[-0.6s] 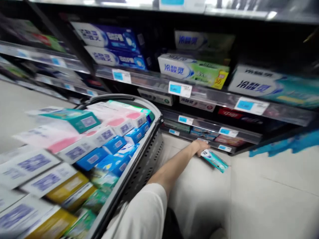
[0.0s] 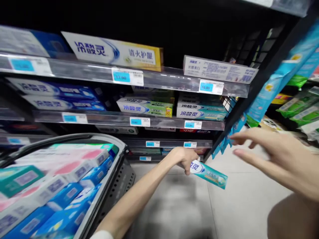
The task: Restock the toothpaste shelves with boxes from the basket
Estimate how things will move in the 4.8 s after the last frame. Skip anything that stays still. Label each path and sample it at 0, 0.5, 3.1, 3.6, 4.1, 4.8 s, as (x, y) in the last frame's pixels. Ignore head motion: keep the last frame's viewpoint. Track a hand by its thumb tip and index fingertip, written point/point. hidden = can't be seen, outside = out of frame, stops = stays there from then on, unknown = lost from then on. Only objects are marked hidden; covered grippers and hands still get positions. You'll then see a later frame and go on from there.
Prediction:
teal and white toothpaste box: (207, 174) (206, 129) hidden (199, 95) (199, 95) hidden
teal and white toothpaste box: (17, 179) (17, 179) outside (63, 169) (184, 163) (185, 179)
left hand: (186, 174)/(191, 165) (198, 132)/(195, 116) (198, 155)/(180, 154) unknown

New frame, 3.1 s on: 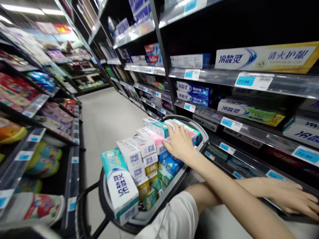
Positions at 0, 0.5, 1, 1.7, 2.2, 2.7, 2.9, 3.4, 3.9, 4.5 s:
teal and white toothpaste box: (158, 127) (197, 141) (262, 198) (247, 214) (252, 216) stops
right hand: (165, 142)/(169, 130) (217, 145)/(223, 142) (298, 202)/(293, 196) outside/(258, 224) outside/(268, 227) outside/(267, 227) outside/(266, 227) outside/(266, 228) stops

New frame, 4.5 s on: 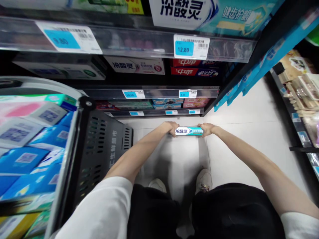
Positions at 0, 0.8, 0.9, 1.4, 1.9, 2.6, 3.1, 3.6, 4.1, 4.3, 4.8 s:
left hand: (173, 139)/(177, 130) (173, 139)/(177, 130) (173, 139)/(177, 130) (172, 137)/(177, 130) (172, 131)/(175, 127) (173, 135)/(178, 127) stops

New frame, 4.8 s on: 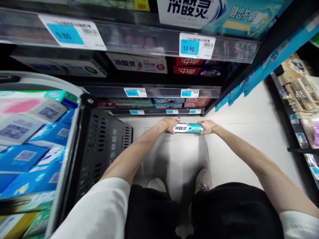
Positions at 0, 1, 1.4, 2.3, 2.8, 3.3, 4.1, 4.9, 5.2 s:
left hand: (174, 134)/(178, 125) (173, 134)/(178, 126) (173, 134)/(177, 126) (172, 134)/(177, 125) (175, 135)/(177, 126) (174, 135)/(178, 129) (175, 141)/(177, 132) (173, 139)/(177, 132) (172, 137)/(176, 130)
right hand: (201, 134)/(198, 126) (201, 134)/(198, 126) (200, 134)/(198, 126) (198, 137)/(197, 126) (200, 138)/(199, 128) (201, 141)/(200, 135) (200, 143)/(199, 133) (201, 142)/(199, 132) (200, 138)/(198, 130)

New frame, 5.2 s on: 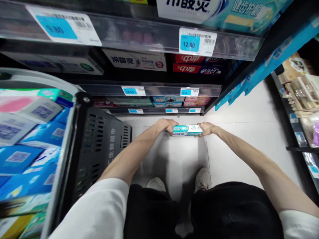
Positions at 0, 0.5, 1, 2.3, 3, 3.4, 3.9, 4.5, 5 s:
teal and white toothpaste box: (187, 130) (187, 124) stops
left hand: (171, 136)/(176, 129) (171, 130)/(175, 121) (172, 132)/(175, 124) (170, 129)/(174, 122) (171, 130)/(174, 122) (171, 130)/(174, 122) (172, 131)/(174, 123) stops
right hand: (200, 137)/(198, 129) (201, 130)/(197, 121) (201, 132)/(198, 123) (201, 130)/(197, 121) (201, 130)/(197, 121) (201, 131)/(198, 122) (201, 131)/(198, 122) (201, 133)/(197, 123) (203, 131)/(198, 122)

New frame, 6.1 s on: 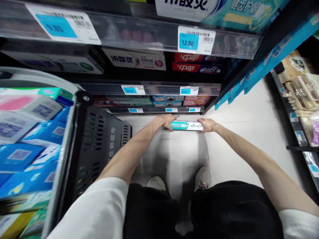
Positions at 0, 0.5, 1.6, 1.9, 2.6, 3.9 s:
left hand: (171, 132)/(174, 122) (171, 130)/(175, 120) (172, 126)/(175, 118) (172, 127)/(176, 118) (171, 126)/(176, 118) (168, 126)/(174, 118)
right hand: (202, 131)/(198, 122) (200, 131)/(198, 121) (203, 125)/(200, 119) stops

